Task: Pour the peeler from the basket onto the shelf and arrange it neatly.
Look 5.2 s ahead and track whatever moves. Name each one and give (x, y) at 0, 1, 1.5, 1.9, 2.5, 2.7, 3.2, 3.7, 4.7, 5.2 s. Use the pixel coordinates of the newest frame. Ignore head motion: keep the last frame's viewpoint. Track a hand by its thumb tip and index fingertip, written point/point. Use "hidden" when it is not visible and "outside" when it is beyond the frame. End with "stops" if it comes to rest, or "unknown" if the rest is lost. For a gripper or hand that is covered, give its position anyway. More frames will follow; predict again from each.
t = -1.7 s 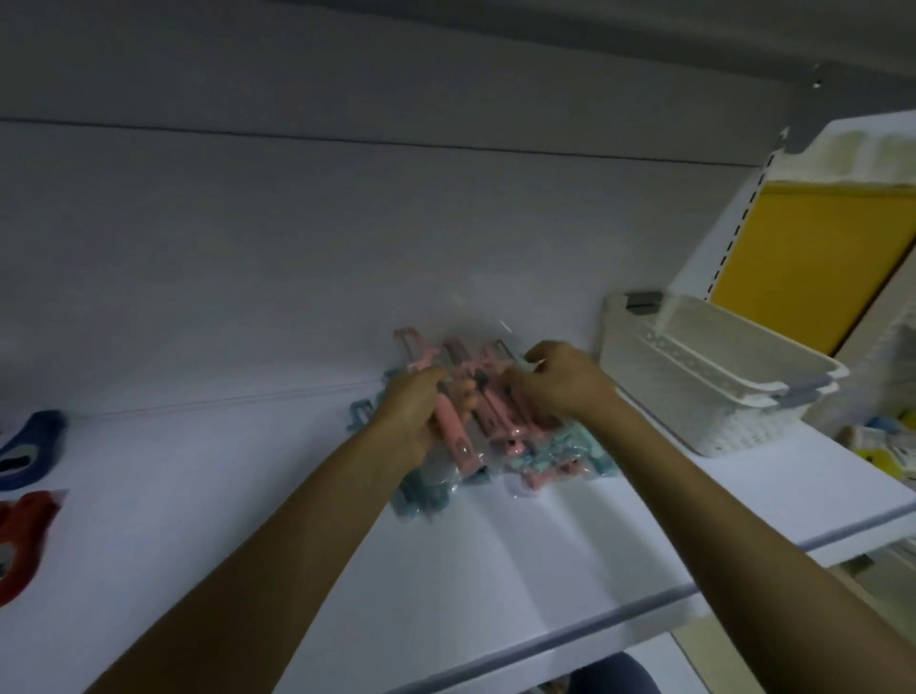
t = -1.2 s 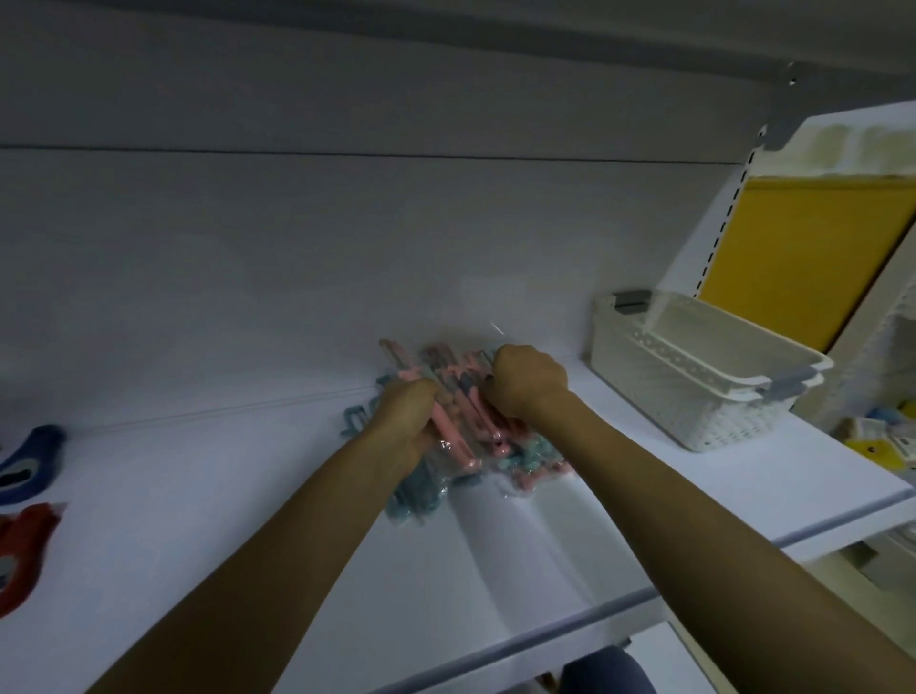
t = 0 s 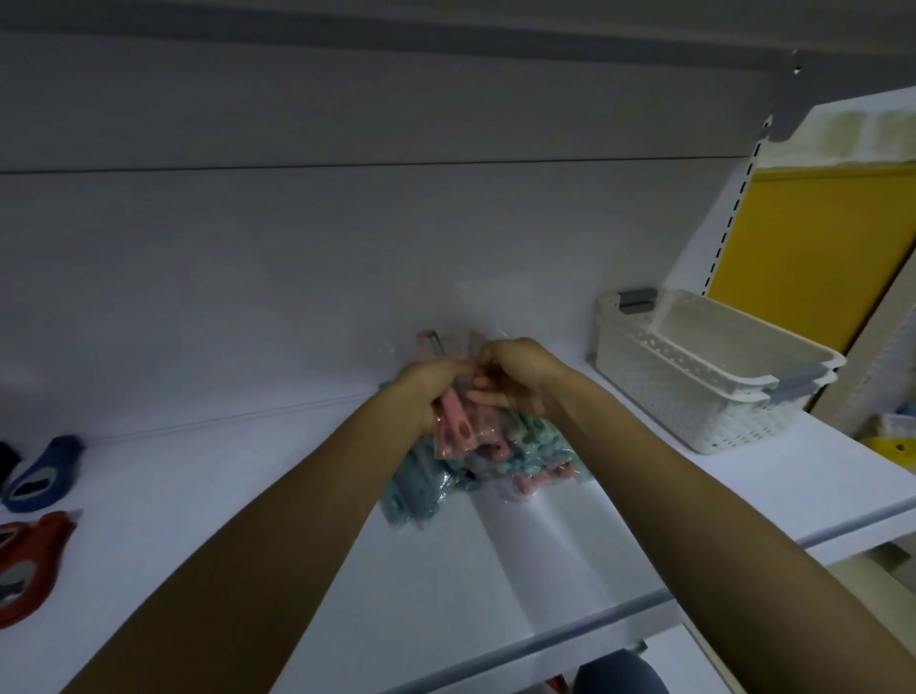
bunch of pink wrapped peelers: (455, 401) (237, 477) (231, 473) (219, 469) (213, 477) (200, 471) (201, 470) (209, 477) stops
bunch of pink wrapped peelers: hidden (471, 409) (471, 409) (471, 409) (471, 409) (471, 409) (471, 409) (471, 409) (490, 409) (462, 423)
left hand: (485, 370)/(489, 381) (238, 458)/(201, 427) (268, 546)/(254, 460) (246, 516)/(234, 449) (263, 524)/(226, 447) (249, 515)/(225, 448) (253, 524)/(228, 442) (504, 447)/(497, 409) (456, 454)/(469, 449) (463, 480)/(467, 435)
right hand: (479, 362)/(471, 364) (256, 475)/(257, 482) (267, 488)/(281, 462) (276, 483)/(276, 457) (244, 502)/(235, 472) (230, 508)/(221, 466) (236, 492)/(238, 472) (518, 423)/(516, 405) (520, 429)/(508, 394) (511, 458)/(503, 464)

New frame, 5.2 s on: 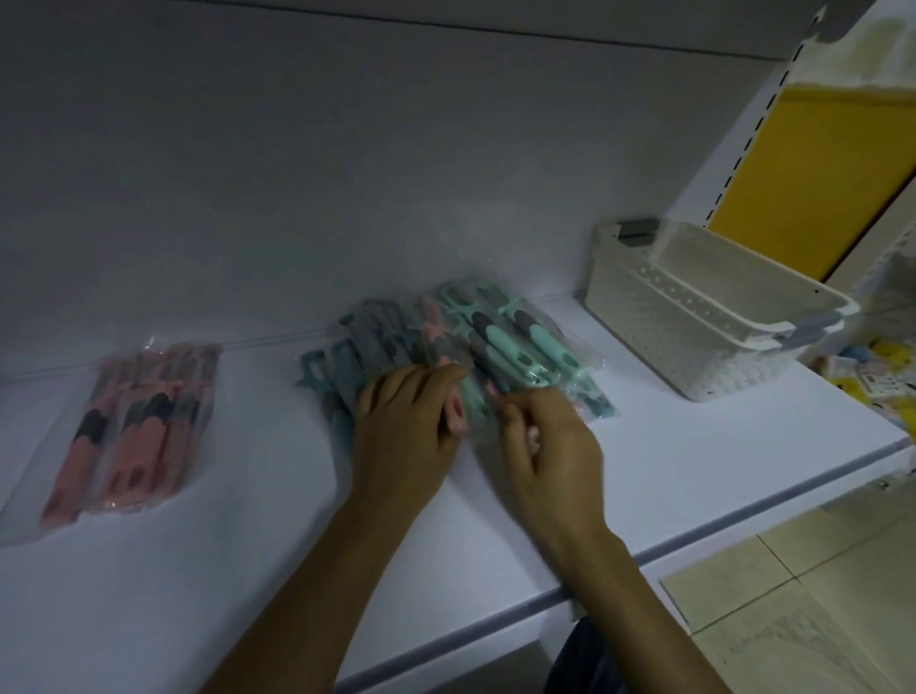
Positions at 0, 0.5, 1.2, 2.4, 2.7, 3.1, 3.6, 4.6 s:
bunch of pink wrapped peelers: (445, 366) (435, 363) (476, 336) (460, 346) (453, 343) (437, 327) (473, 271) (429, 323)
bunch of mint green wrapped peelers: (522, 341) (522, 341) (522, 341) (529, 346) (530, 330) (505, 339) (495, 357) (495, 357)
left hand: (445, 430)/(450, 380) (424, 380)/(439, 348) (493, 357)/(459, 332) (480, 362)/(481, 338) (479, 362)/(466, 340) (460, 337)/(444, 320) (491, 282)/(483, 272) (462, 316)/(475, 331)
right hand: (506, 410)/(494, 414) (521, 408)/(512, 409) (557, 403)/(549, 404) (531, 394)/(542, 389) (522, 364)/(512, 352) (535, 337)/(532, 329) (577, 299)/(573, 285) (461, 373)/(445, 343)

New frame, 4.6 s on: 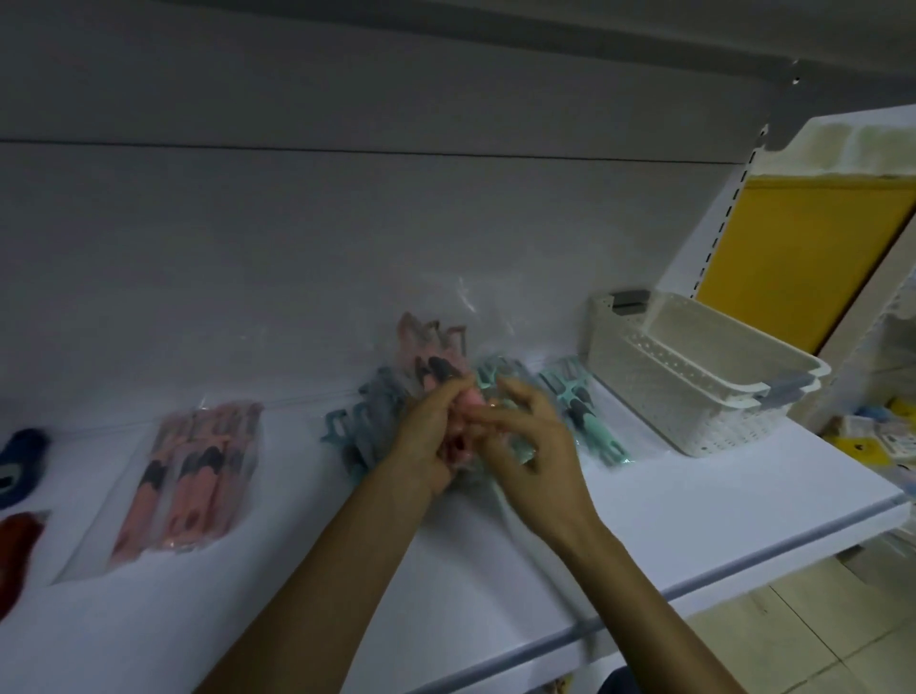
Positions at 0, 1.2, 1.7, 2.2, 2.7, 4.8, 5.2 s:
bunch of pink wrapped peelers: (445, 386) (225, 464) (211, 464) (210, 474) stops
bunch of blue wrapped peelers: (366, 425) (366, 425) (366, 425) (370, 433) (365, 435) (340, 436) (353, 438)
bunch of mint green wrapped peelers: (512, 393) (512, 393) (512, 393) (512, 393) (490, 411) (483, 422) (484, 415)
left hand: (474, 380)/(485, 392) (239, 562)/(207, 463) (240, 538)/(208, 476) (433, 475)/(405, 408) (426, 503)/(401, 437) (353, 456)/(333, 411) (415, 478)/(424, 457)
right hand: (472, 429)/(459, 403) (264, 419)/(271, 415) (221, 442)/(241, 415) (418, 447)/(403, 441) (456, 424)/(474, 396) (370, 394)/(374, 405) (440, 442)/(465, 435)

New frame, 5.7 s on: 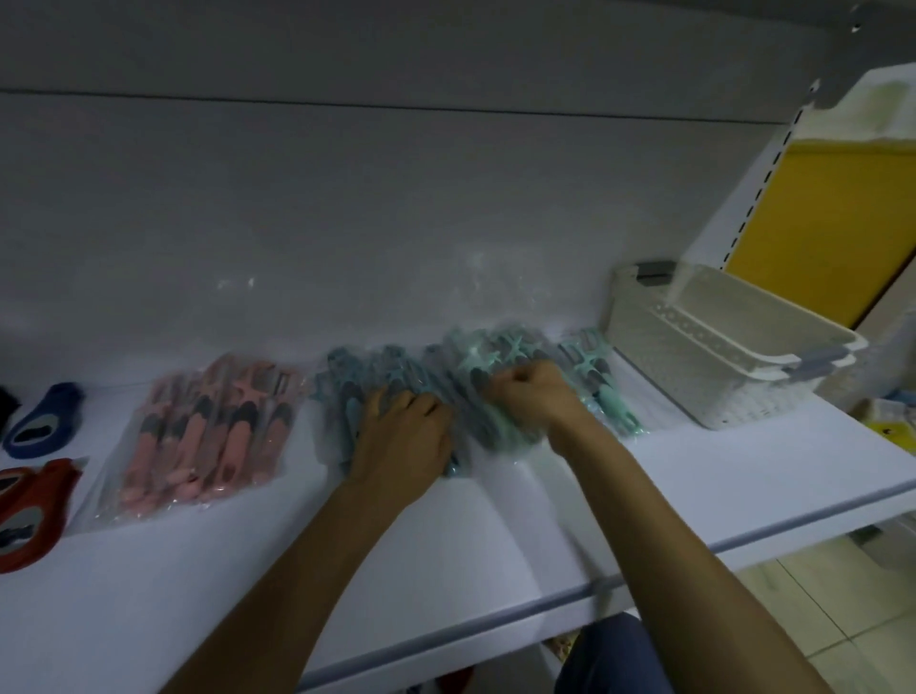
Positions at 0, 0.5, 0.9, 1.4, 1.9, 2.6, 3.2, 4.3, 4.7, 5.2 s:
bunch of blue wrapped peelers: (379, 403) (382, 409) (377, 407) (373, 412) (368, 413) (385, 414) (418, 404) (419, 409) (415, 408) (410, 407)
bunch of mint green wrapped peelers: (501, 384) (508, 376) (489, 372) (506, 376) (501, 377) (618, 311) (592, 354) (619, 353) (589, 354) (604, 373)
single mint green wrapped peeler: hidden hidden hidden hidden hidden hidden hidden hidden (538, 450) (519, 430)
left hand: (442, 425)/(446, 411) (489, 433)/(485, 421) (464, 436)/(462, 414) (457, 447)/(460, 429) (457, 433)/(458, 424) (582, 404)/(579, 385) (541, 436)/(550, 385) (580, 410)/(595, 389) (571, 413)/(563, 379) (478, 414)/(478, 401)
right hand: (489, 387)/(491, 400) (486, 390)/(529, 359) (473, 402)/(498, 363) (496, 378)/(510, 381) (478, 399)/(497, 400) (609, 338)/(634, 313) (578, 373)/(608, 347) (604, 376)/(632, 353) (598, 365)/(599, 361) (511, 442)/(546, 448)

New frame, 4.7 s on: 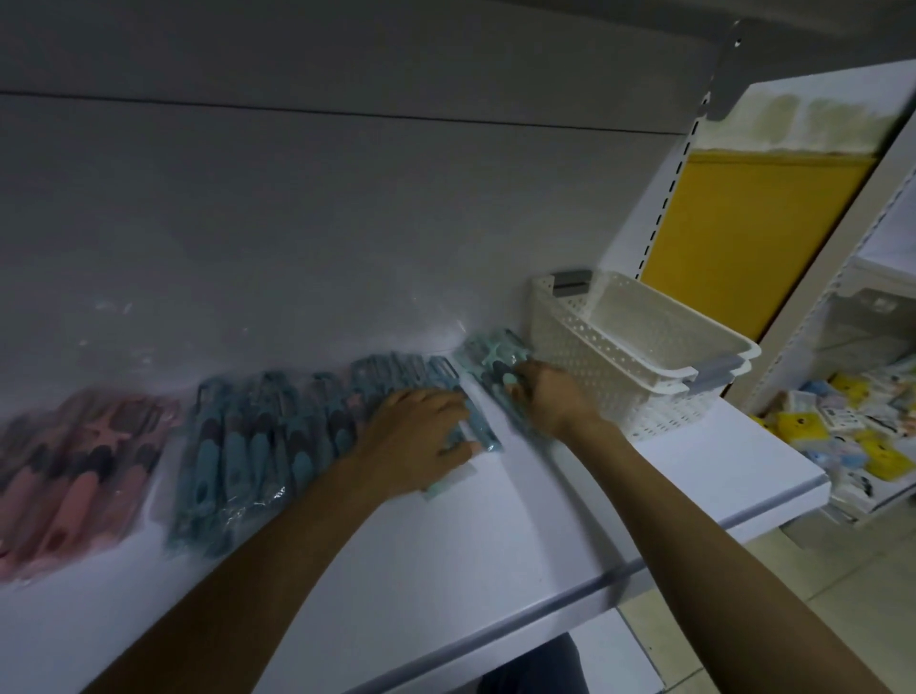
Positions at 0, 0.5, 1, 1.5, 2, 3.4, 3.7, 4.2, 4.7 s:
bunch of blue wrapped peelers: (301, 444) (298, 441) (286, 440) (286, 440) (286, 440) (318, 425) (291, 447) (342, 433) (343, 427)
bunch of mint green wrapped peelers: (504, 369) (510, 394) stops
single mint green wrapped peeler: (444, 479) (424, 458) (428, 427) (491, 345) hidden hidden hidden hidden hidden
single pink wrapped peeler: (353, 408) (353, 408) (353, 408) (353, 408) (361, 427) (98, 477) hidden hidden hidden
left hand: (476, 437)/(473, 399) (377, 444)/(379, 428) (383, 446)/(382, 393) (385, 451)/(377, 419) (347, 447)/(350, 431) (231, 496)/(223, 480) (258, 450)/(238, 465) (294, 418)/(247, 404) (333, 383)/(309, 409)
right hand: (511, 382)/(515, 376) (409, 475)/(447, 479) (460, 426)/(459, 487) (517, 367)/(525, 392) (380, 415)/(393, 425) (39, 452)/(68, 465) (261, 391)/(262, 402) (402, 404)/(421, 422) (337, 374)/(365, 417)

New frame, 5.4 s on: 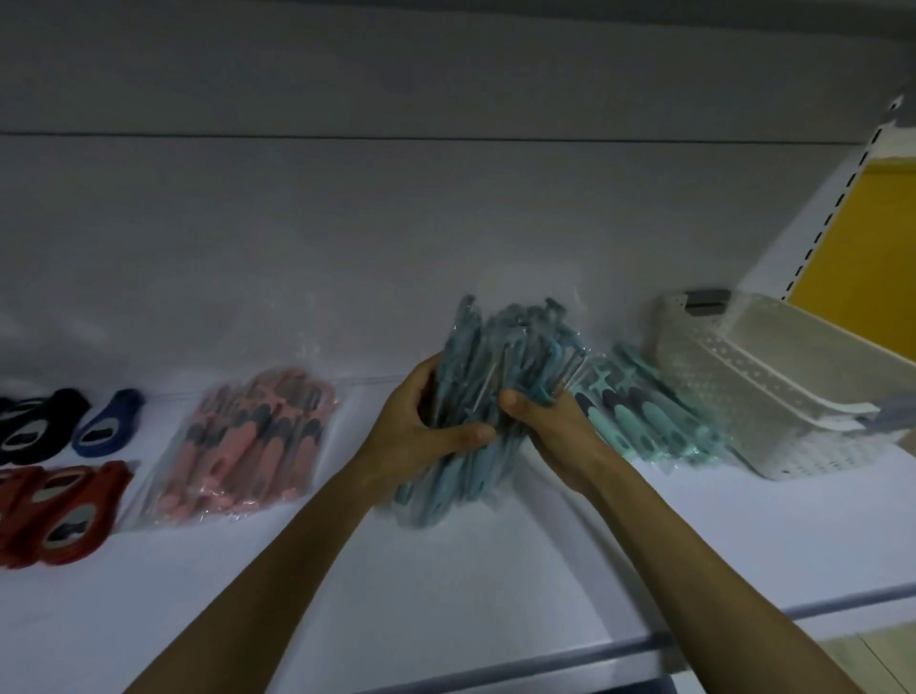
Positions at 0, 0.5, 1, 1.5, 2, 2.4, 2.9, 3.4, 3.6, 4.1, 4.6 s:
bunch of blue wrapped peelers: (482, 408) (457, 413) (457, 411) (470, 414) (486, 419) (636, 391) (637, 348) (581, 306) (501, 325) (438, 406) (427, 423)
left hand: (491, 431)/(463, 356) (487, 440)/(434, 358) (492, 460)/(424, 379) (473, 455)/(437, 397) (483, 447)/(467, 402) (639, 394)/(639, 393) (639, 317)/(648, 333) (592, 290)/(593, 300) (512, 329)/(491, 303) (419, 351)/(435, 380) (412, 392)/(393, 381)
right hand: (492, 389)/(480, 361) (522, 350)/(464, 346) (508, 372)/(462, 360) (453, 443)/(469, 387) (478, 434)/(488, 385) (626, 355)/(622, 364) (638, 281)/(617, 312) (573, 259)/(572, 282) (489, 304)/(501, 291) (432, 340)/(429, 384) (435, 394)/(458, 375)

